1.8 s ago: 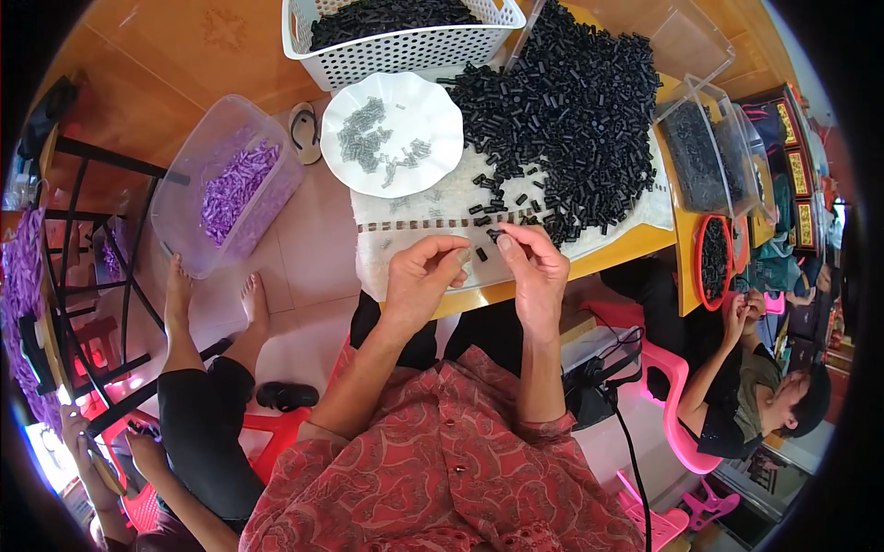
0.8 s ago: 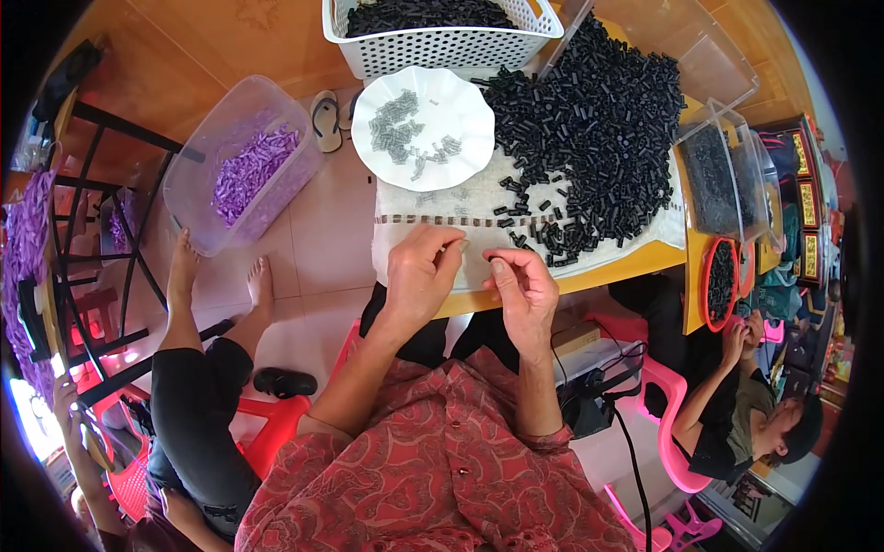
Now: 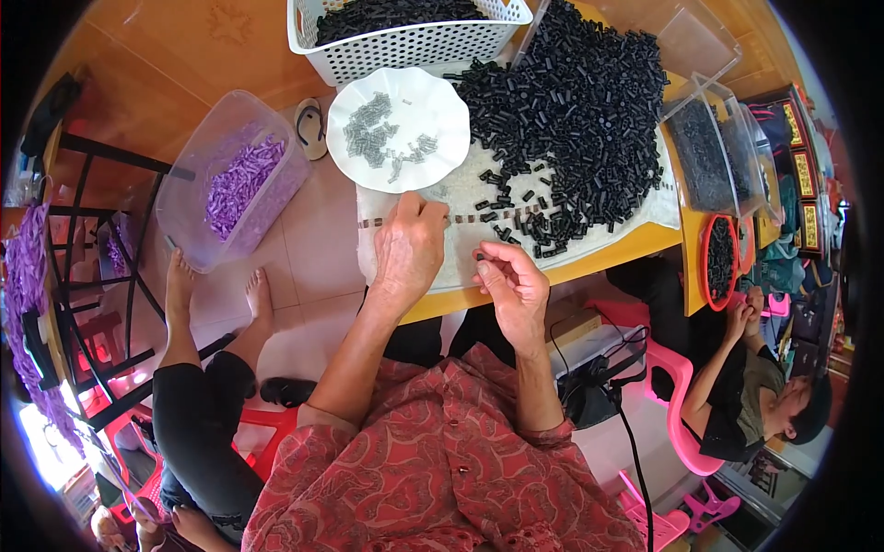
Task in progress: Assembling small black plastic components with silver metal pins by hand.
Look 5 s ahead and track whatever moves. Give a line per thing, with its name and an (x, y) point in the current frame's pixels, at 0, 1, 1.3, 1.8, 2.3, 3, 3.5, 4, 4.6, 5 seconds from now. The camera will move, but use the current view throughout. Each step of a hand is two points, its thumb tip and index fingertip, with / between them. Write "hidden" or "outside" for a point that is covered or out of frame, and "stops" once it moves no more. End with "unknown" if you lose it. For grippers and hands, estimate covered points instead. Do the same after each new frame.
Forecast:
black plastic sleeve: (479, 257) (488, 249) (490, 251) (496, 259) (487, 268) (488, 267) (481, 267) (471, 260) (459, 250) (425, 227)
left hand: (439, 222)/(439, 217) (432, 228)/(434, 225) (430, 228)/(433, 224) (457, 246)/(460, 241) (469, 258)/(476, 257) (469, 261)/(475, 254) (466, 261)/(473, 255) (472, 272)/(473, 264) (454, 255)/(462, 243) (413, 229)/(425, 214)
right hand: (484, 267)/(483, 246) (501, 258)/(504, 248) (498, 261)/(501, 250) (495, 272)/(503, 257) (488, 280)/(495, 263) (491, 277)/(498, 261) (490, 279)/(491, 265) (485, 281)/(487, 270) (498, 268)/(502, 248) (488, 268)/(489, 258)

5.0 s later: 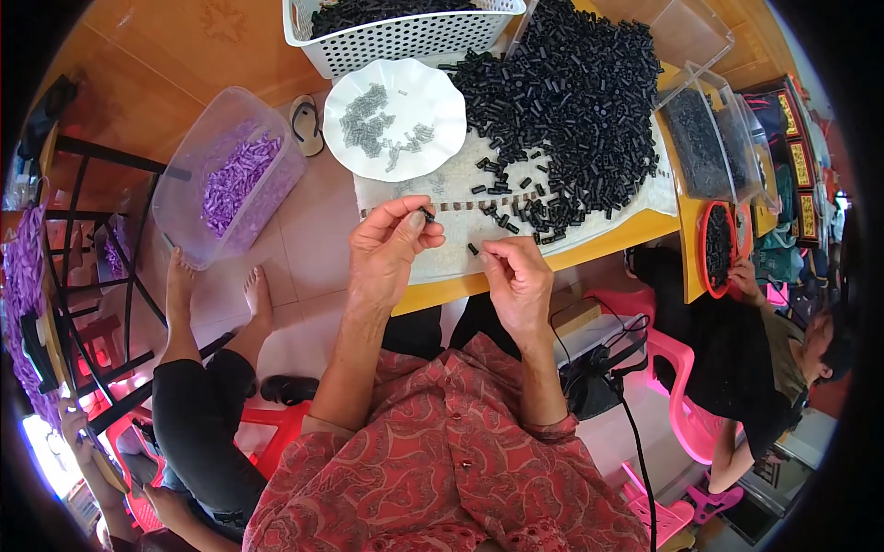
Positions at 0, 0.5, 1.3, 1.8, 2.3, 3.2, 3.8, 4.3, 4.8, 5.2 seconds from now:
black plastic sleeve: (425, 214) (445, 223) (473, 241) (479, 247) (479, 249) (481, 250) (483, 254) (481, 253) (484, 259) (491, 253)
small black plastic insert: (472, 248) (482, 245) (492, 249) (488, 251) (488, 253) (486, 256) (488, 259) hidden hidden hidden
left hand: (414, 216)/(425, 201) (441, 233)/(447, 209) (465, 250)/(472, 232) (470, 255)/(478, 238) (471, 257)/(482, 238) (470, 251)/(482, 239) (470, 251)/(483, 243) (470, 249)/(485, 239) (474, 250)/(481, 220) (487, 277)/(491, 227)
right hand: (489, 255)/(490, 245) (487, 255)/(490, 246) (501, 260)/(499, 247) (498, 259)/(496, 249) (499, 261)/(497, 253) (497, 260)/(496, 259) (497, 263)/(495, 257) (490, 266)/(500, 247) (477, 272)/(489, 238) (489, 268)/(501, 240)

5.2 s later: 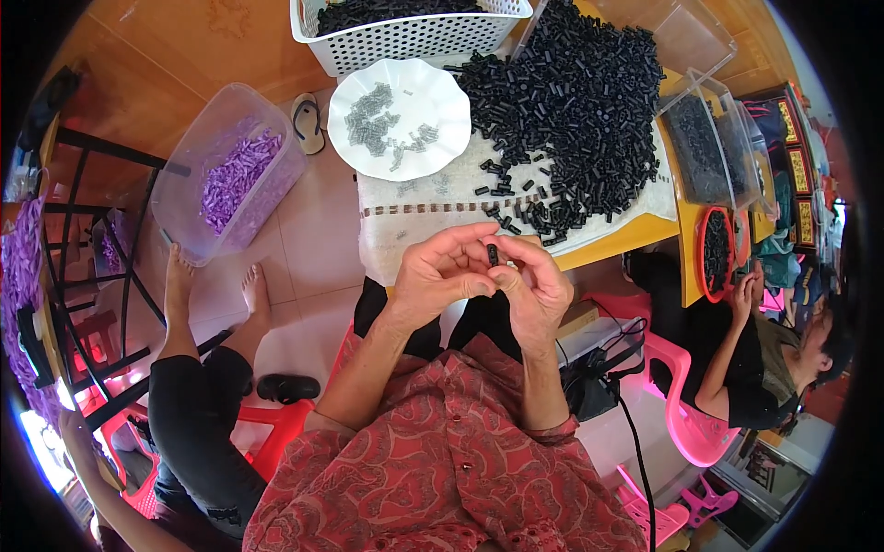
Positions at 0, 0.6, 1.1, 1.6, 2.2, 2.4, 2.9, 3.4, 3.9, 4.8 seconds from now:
black plastic sleeve: (493, 254) (492, 257) (490, 254) (485, 249) (469, 230) (467, 225) (435, 96) hidden hidden hidden
left hand: (488, 279)/(493, 228) (494, 280)/(494, 236) (480, 259)/(486, 221) (474, 247)/(480, 213) (460, 232)/(472, 206) (455, 225)/(470, 206) (430, 89)/(435, 76) (415, 52)/(412, 46) (471, 210)/(476, 202) (428, 233)/(433, 220)
right hand: (491, 269)/(502, 242) (492, 271)/(504, 245) (489, 270)/(498, 239) (492, 265)/(496, 231) (493, 255)/(505, 226) (495, 255)/(501, 235) (482, 265)/(482, 254) (471, 269)/(470, 261) (470, 274)/(472, 267) (472, 227)/(474, 218)

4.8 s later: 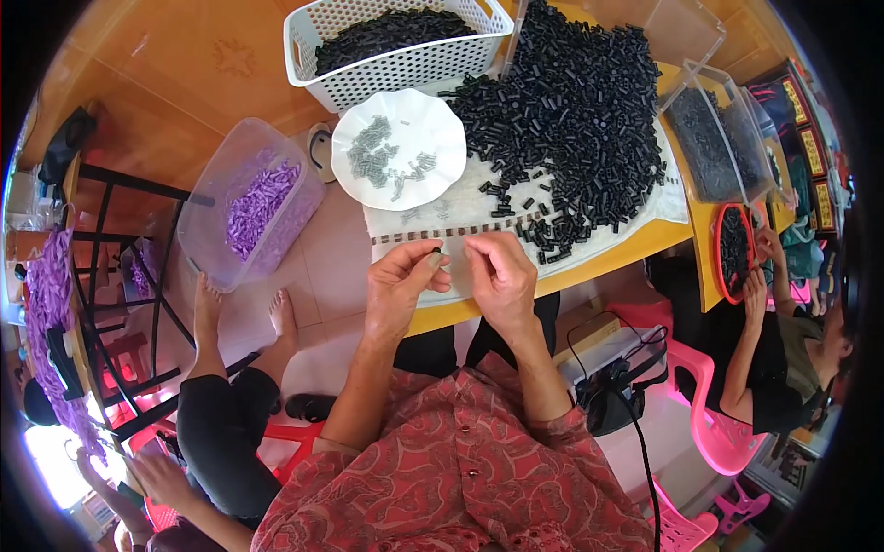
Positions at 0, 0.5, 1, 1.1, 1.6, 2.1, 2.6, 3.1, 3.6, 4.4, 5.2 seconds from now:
black plastic sleeve: (437, 251) (429, 252) (435, 250) (441, 251) (451, 259) (440, 256) (450, 261) (454, 271) (457, 281) (465, 275) (463, 272)
silver metal pin: hidden hidden (458, 236) (461, 241) (458, 258) (456, 266) (456, 267) hidden hidden hidden hidden
left hand: (433, 258)/(438, 245) (425, 257)/(430, 245) (432, 258)/(437, 239) (436, 259)/(441, 239) (443, 267)/(449, 243) (428, 257)/(440, 244) (438, 262)/(446, 250) (443, 272)/(451, 260) (446, 277)/(458, 270) (454, 276)/(462, 261) (450, 278)/(457, 256)
right hand: (474, 249)/(474, 241) (452, 224)/(455, 217) (465, 241)/(469, 237) (467, 248)/(471, 244) (468, 265)/(471, 260) (466, 276)/(473, 270) (463, 273)/(469, 269) (462, 284)/(473, 283) (464, 295)/(473, 293) (538, 232)/(540, 220) (493, 287)/(501, 274)

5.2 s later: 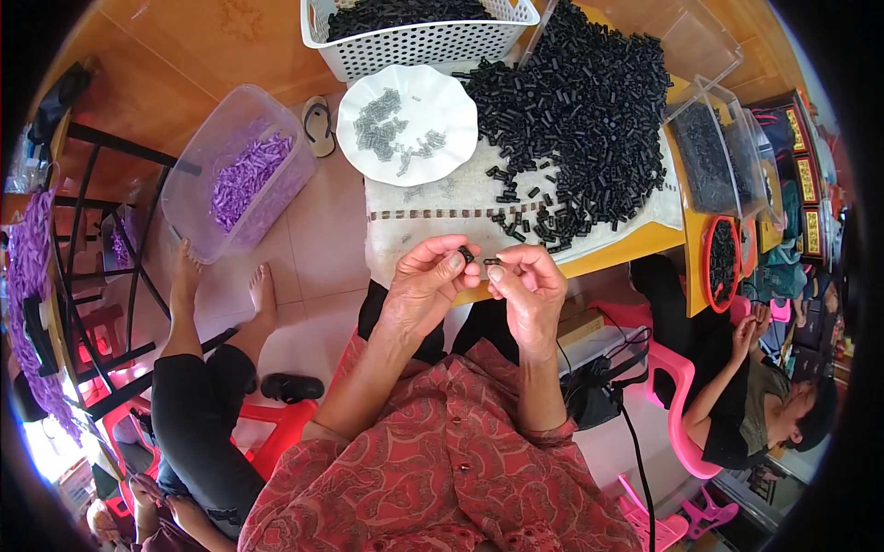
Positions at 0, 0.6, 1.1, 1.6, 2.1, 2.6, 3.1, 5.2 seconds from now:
black plastic sleeve: (466, 254) (470, 253) (472, 252) (471, 253) (468, 252) (468, 250) (471, 255) (478, 270)
left hand: (452, 259)/(460, 238) (455, 259)/(462, 236) (458, 262)/(462, 235) (463, 264)/(464, 238) (461, 261)/(462, 237) (452, 255)/(461, 235) (457, 258)/(466, 240) (467, 282)/(482, 241)
right hand: (495, 271)/(505, 259) (488, 274)/(497, 261) (486, 271)/(496, 259) (485, 273)/(497, 263) (478, 273)/(489, 262) (483, 274)/(487, 263) (481, 273)/(487, 263) (473, 288)/(486, 257)

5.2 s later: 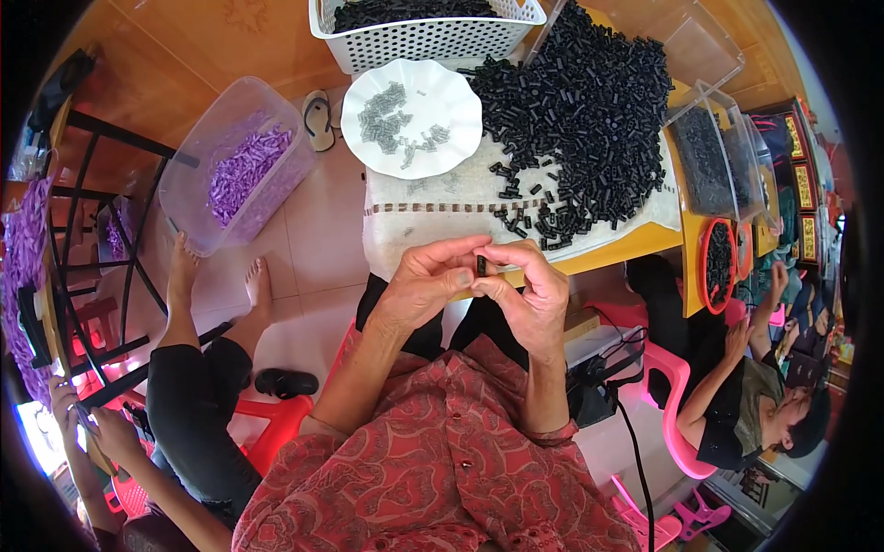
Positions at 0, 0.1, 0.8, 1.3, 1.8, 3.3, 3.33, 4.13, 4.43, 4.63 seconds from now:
black plastic sleeve: (481, 265) (484, 265) (484, 265) (460, 245) (436, 90) hidden hidden hidden hidden hidden
black plastic sleeve: hidden hidden hidden hidden hidden (482, 251) (481, 250) (444, 231) stops
left hand: (470, 276)/(485, 236) (472, 287)/(487, 241) (479, 288)/(487, 241) (453, 249)/(464, 231) (426, 81)/(434, 75) (473, 252)/(479, 240) (470, 251)/(477, 240) (430, 228)/(443, 220) (432, 233)/(441, 217) (439, 238)/(447, 217)
right hand: (476, 283)/(490, 252) (477, 281)/(492, 251) (480, 278)/(495, 251) (484, 275)/(493, 245) (512, 268)/(516, 252) (488, 257)/(491, 250) (485, 257)/(488, 250) (470, 204)/(471, 198) (474, 219)/(477, 214) (490, 237)/(490, 228)

